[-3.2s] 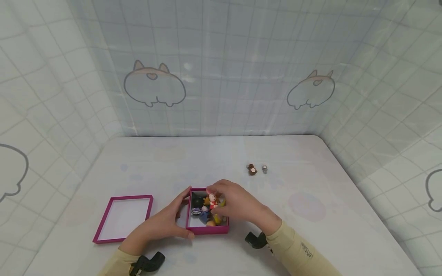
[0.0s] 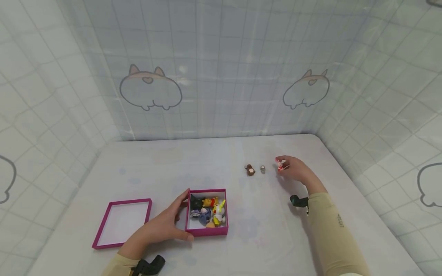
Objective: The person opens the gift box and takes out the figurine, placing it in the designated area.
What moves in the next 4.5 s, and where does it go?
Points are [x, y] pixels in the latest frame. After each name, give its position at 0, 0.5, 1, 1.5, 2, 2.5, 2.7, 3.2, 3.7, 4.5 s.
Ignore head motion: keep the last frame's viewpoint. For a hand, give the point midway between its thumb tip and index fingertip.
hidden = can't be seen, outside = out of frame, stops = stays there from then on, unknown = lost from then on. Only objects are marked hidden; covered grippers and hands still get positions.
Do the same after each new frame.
right hand: [269, 166] [265, 167] [264, 169] [269, 167] [266, 168] [238, 179] [228, 186] [214, 199] [205, 210] [203, 219]

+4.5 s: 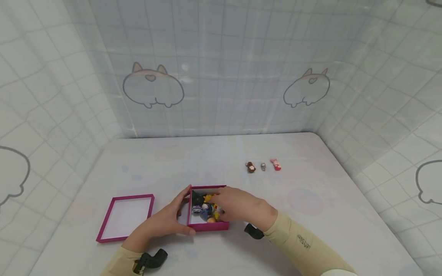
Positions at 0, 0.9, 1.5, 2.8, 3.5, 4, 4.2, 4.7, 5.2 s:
yellow Pikachu figurine: [218, 212] [218, 204] [216, 195] [238, 183] [266, 175] [285, 168] [291, 167] [296, 163] [294, 161]
right hand: [204, 213] [202, 208] [206, 197] [229, 186] [256, 177] [276, 170] [282, 168] [287, 165] [286, 163]

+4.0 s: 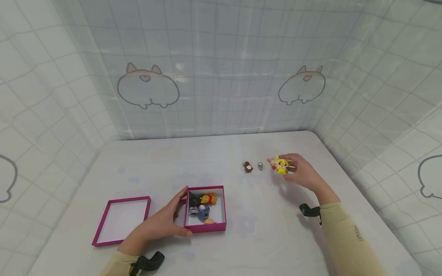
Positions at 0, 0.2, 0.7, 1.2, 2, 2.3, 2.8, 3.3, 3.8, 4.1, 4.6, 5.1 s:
yellow Pikachu figurine: [281, 166] [287, 164] [292, 161] stops
right hand: [274, 168] [279, 167] [284, 163] [283, 161] [284, 160] [285, 160] [289, 157] [288, 154] [265, 155] [247, 162] [223, 175] [202, 192]

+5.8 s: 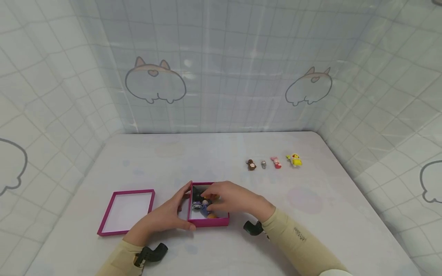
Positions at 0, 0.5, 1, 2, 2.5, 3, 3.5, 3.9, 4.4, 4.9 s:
blue Eeyore figurine: [206, 209] [206, 209] [205, 209] [204, 208] [205, 207] [203, 200] [208, 195] [212, 191] [219, 184] [240, 181]
right hand: [196, 205] [198, 211] [199, 212] [198, 212] [196, 211] [193, 203] [198, 198] [200, 194] [206, 188] [228, 182]

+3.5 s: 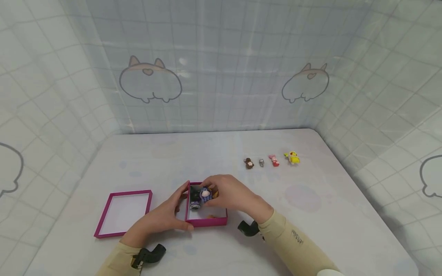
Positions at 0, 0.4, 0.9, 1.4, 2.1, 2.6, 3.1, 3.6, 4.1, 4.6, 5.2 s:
blue Eeyore figurine: [205, 195] [209, 191] [217, 183] [238, 179] [272, 179] [284, 180] [298, 177] [306, 177] stops
right hand: [195, 198] [197, 193] [203, 187] [225, 181] [259, 181] [272, 180] [287, 178] [294, 177] stops

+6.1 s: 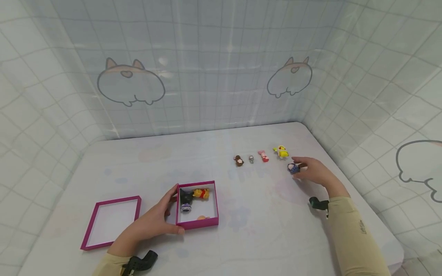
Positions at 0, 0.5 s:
right hand: [284, 168] [274, 156]

